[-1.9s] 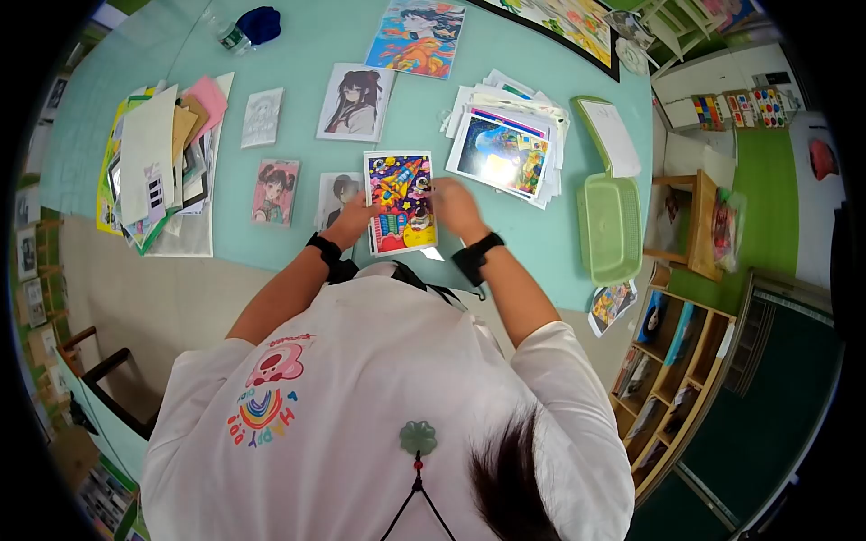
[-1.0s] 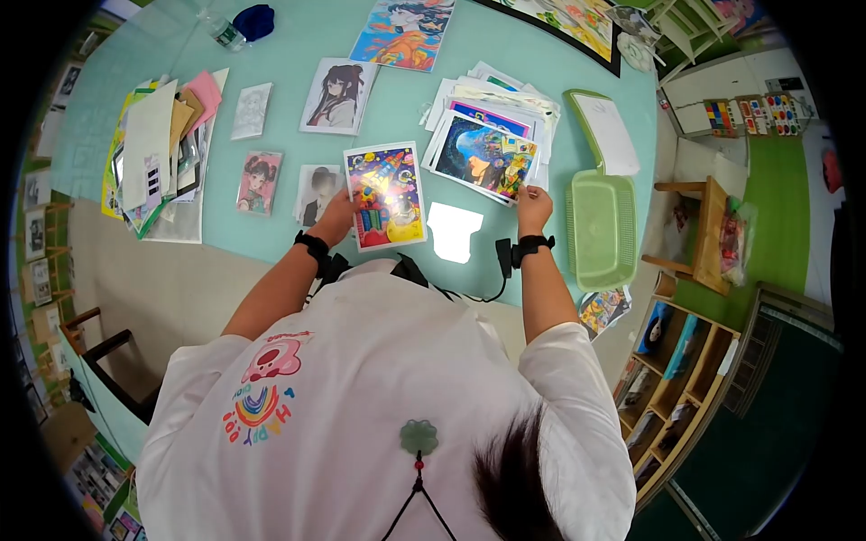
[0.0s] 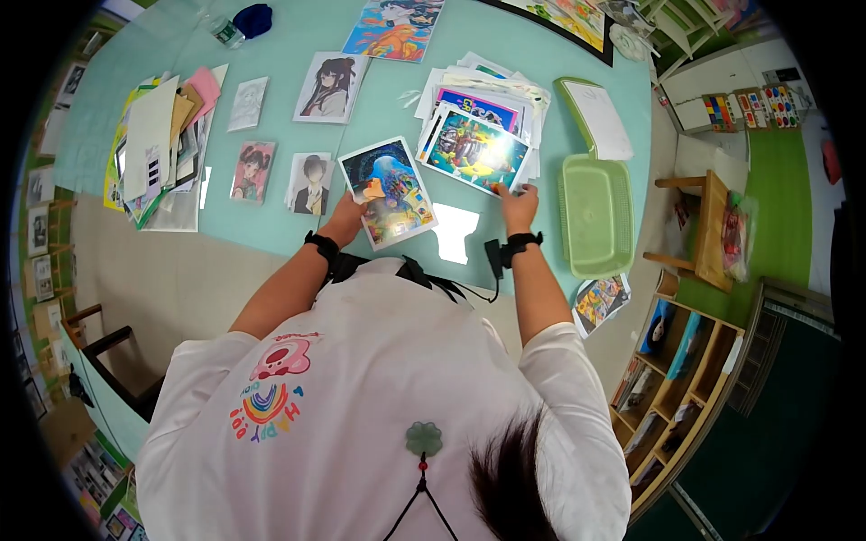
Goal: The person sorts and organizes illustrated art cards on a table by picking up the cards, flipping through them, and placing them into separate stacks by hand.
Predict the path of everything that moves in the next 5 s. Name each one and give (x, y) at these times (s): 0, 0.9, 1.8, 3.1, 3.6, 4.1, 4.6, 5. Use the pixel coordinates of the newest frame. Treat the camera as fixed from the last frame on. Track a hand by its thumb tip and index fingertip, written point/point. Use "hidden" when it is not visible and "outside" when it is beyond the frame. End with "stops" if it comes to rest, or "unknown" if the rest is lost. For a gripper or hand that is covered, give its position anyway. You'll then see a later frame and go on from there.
teal and yellow art print: (475, 151) (491, 164) (385, 200) hidden hidden hidden hidden hidden
orange and blue spaceship print: hidden (445, 150) (470, 156) (380, 198) (379, 196) (376, 199) (372, 191) (373, 189)
narrow cartoon eyes card: hidden hidden hidden (460, 170) (459, 211) (481, 221) (605, 319) (601, 299)
right hand: (503, 186)/(516, 188) (522, 190)/(528, 193) (505, 181)/(523, 182) (498, 181)/(507, 180) (502, 235)/(498, 229) (517, 248)/(527, 234) (593, 328)/(597, 328) (581, 318)/(582, 328)

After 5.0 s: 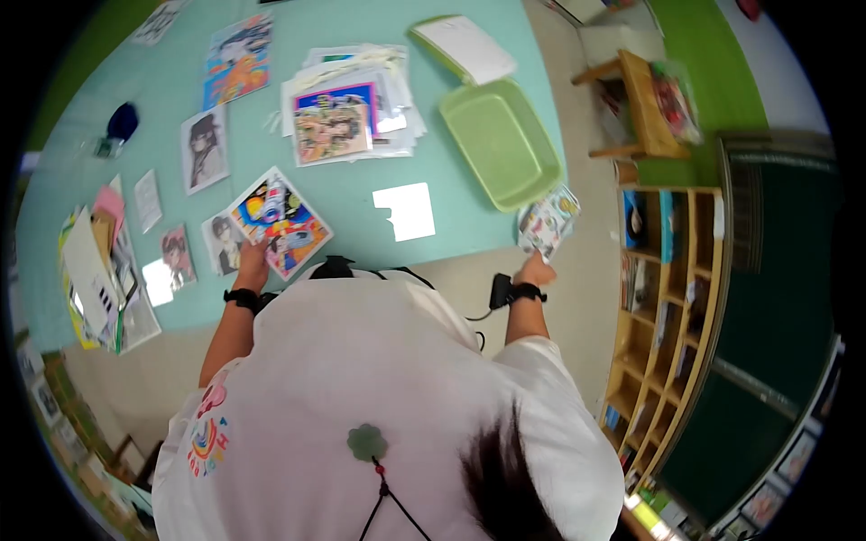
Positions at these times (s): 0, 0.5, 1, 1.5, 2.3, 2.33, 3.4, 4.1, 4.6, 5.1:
stack of colorful art prints: (279, 223) (282, 229) (273, 231) (174, 271) (157, 329) (156, 328) (150, 302) (202, 159) (206, 149) (205, 151)
orange and blue spaceship print: (279, 223) (282, 229) (273, 231) (174, 271) (157, 329) (156, 328) (150, 302) (202, 159) (206, 149) (205, 151)
floral girl card: (330, 133) (326, 134) (322, 166) (293, 204) (168, 222) (164, 217) (180, 256) stops
left hand: (266, 236)/(266, 227) (264, 239)/(261, 227) (251, 242)/(253, 232) (167, 293)/(165, 282) (152, 345)/(151, 338) (152, 346)/(151, 339) (141, 321)/(141, 311) (183, 191)/(171, 173) (195, 198)/(188, 177) (225, 201)/(219, 177)
right hand: (534, 250)/(540, 259) (358, 147)/(373, 143) (359, 139)/(360, 138) (309, 167)/(308, 166) (159, 190)/(161, 189) (155, 187)/(157, 186) (159, 239)/(164, 238) (224, 169)/(225, 158) (216, 175)/(222, 165) (351, 137)/(387, 127)

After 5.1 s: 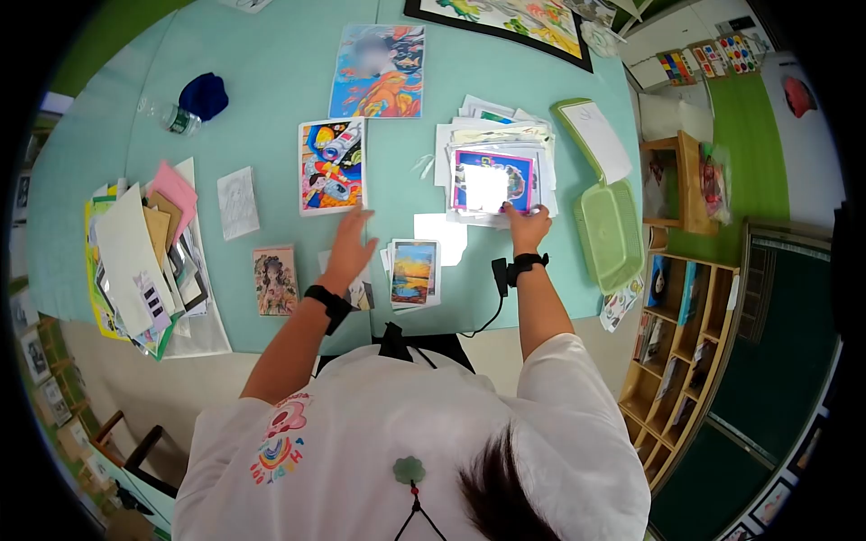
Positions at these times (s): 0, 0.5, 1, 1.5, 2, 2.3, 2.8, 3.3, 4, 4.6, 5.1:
blue girl print with pink border: (491, 183) (507, 213) (427, 270) (398, 285) (398, 297) (371, 299) (375, 344) (298, 359) (331, 330) (360, 296) (353, 293)
pale green character card: hidden (506, 181) (499, 194) (493, 224) (464, 240) (482, 240) (366, 310) (346, 277) (362, 281) hidden hidden
autumn landscape card: hidden hidden hidden (498, 207) (479, 223) (499, 224) (372, 331) (280, 336) (324, 301) (415, 268) (414, 274)
left hand: (373, 240)/(370, 212) (432, 248)/(429, 217) (418, 277)/(412, 263) (392, 296)/(382, 273) (392, 308)/(393, 294) (366, 312)/(365, 300) (354, 340)/(359, 336) (276, 356)/(279, 352) (315, 320)/(320, 318) (355, 308)/(355, 293) (346, 306)/(341, 289)
right hand: (507, 206)/(539, 206) (544, 236)/(546, 231) (526, 215)/(539, 215) (497, 257)/(485, 262) (478, 252)/(493, 241) (496, 259)/(498, 250) (396, 322)/(401, 316) (359, 300)/(371, 300) (365, 310)/(368, 307) (434, 279)/(439, 278) (426, 277)/(434, 281)

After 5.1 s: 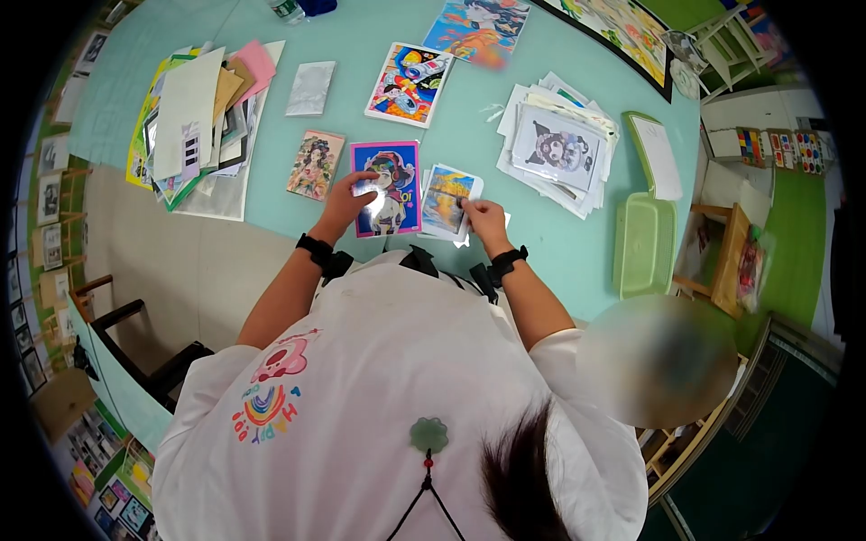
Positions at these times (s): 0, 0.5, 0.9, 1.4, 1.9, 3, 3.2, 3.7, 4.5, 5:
blue girl print with pink border: (386, 189) (405, 126) (407, 84) (342, 98) (333, 85) (400, 81) stops
black-hooded chibi girl print: (558, 149) (558, 149) (558, 149) (558, 149) (558, 149) (558, 149) (558, 149) (557, 147) (490, 169) (408, 94)
left hand: (375, 195)/(377, 178) (390, 137)/(380, 106) (385, 111)/(381, 79) (321, 131)/(312, 104) (307, 121)/(305, 98) (361, 122)/(367, 99) (369, 174)/(381, 153) (405, 190)/(414, 167) (442, 157)/(441, 140) (371, 118)/(371, 116)
right hand: (460, 205)/(466, 213) (441, 146)/(440, 148) (432, 102)/(434, 107) (366, 116)/(369, 118) (362, 109)/(368, 103) (445, 111)/(455, 107) (500, 148)/(504, 152) (559, 167)/(555, 176) (527, 165)/(547, 140) (433, 133)/(440, 127)

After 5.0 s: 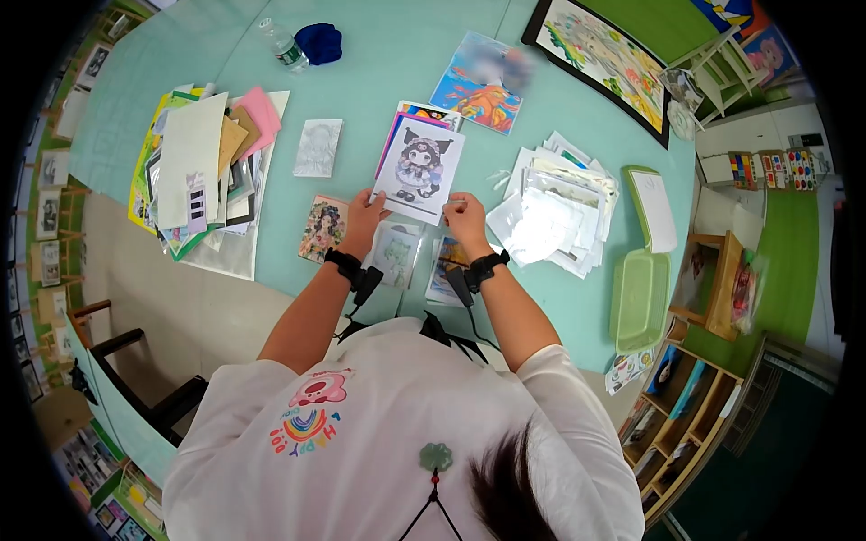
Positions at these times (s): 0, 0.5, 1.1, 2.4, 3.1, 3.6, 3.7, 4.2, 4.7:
blue girl print with pink border: (402, 133) (423, 143) (447, 157) (417, 148) stops
black-hooded chibi girl print: (419, 166) (413, 138) (414, 138) hidden hidden hidden hidden hidden hidden
long-haired anime girl card: hidden hidden hidden (519, 220) (468, 230) (429, 271) (432, 274) (398, 257) (334, 237)
left hand: (384, 192)/(383, 188) (379, 174)/(373, 164) (379, 176)/(373, 164) (391, 181)/(379, 159) (457, 241)/(458, 227) (404, 273)/(404, 259) (385, 275)/(382, 257) (373, 278)/(372, 256) (307, 241)/(296, 225)
right hand: (444, 207)/(450, 199) (435, 175)/(442, 170) (450, 167)/(452, 171) (532, 227)/(556, 216) (458, 268)/(465, 252) (445, 295)/(449, 296) (446, 295)/(450, 297) (413, 278)/(418, 279) (353, 258)/(357, 259)

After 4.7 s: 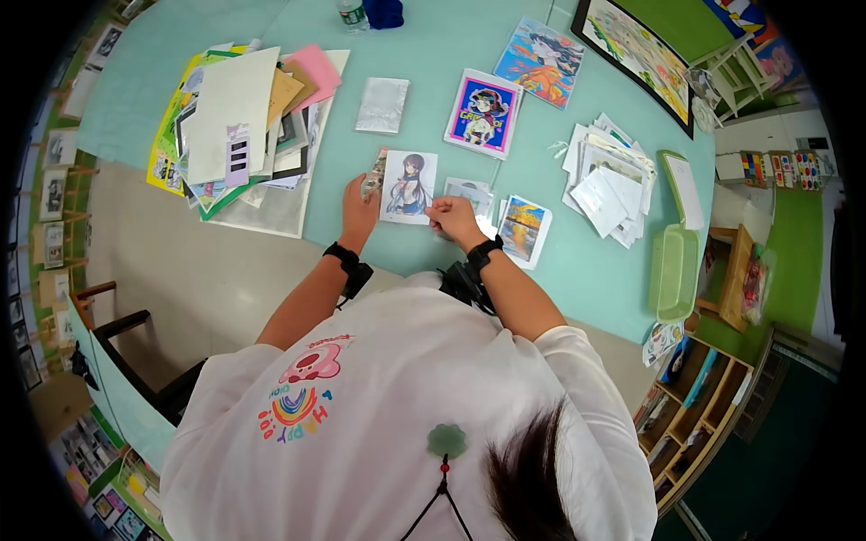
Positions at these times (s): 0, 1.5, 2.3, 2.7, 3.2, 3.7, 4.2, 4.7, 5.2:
pink character and panda card: (599, 203) (594, 197) (510, 204) (409, 187) (392, 186) (401, 179) stops
frog-hat child print: hidden (610, 185) (610, 185) (610, 185) (610, 185) (609, 184) (607, 190) (593, 193) (538, 202)
left hand: (376, 191)/(364, 175) (523, 227)/(528, 206) (502, 209)/(498, 193) (388, 197)/(379, 181) (375, 205)/(371, 179) (428, 190)/(424, 166) (501, 215)/(506, 195) (562, 211)/(558, 189) (551, 197)/(555, 200)
right hand: (426, 210)/(430, 212) (604, 228)/(604, 228) (526, 238)/(528, 234) (429, 214)/(434, 209) (418, 209)/(420, 208) (608, 209)/(619, 186) (618, 222)/(617, 217) (635, 211)/(631, 211) (570, 237)/(564, 202)

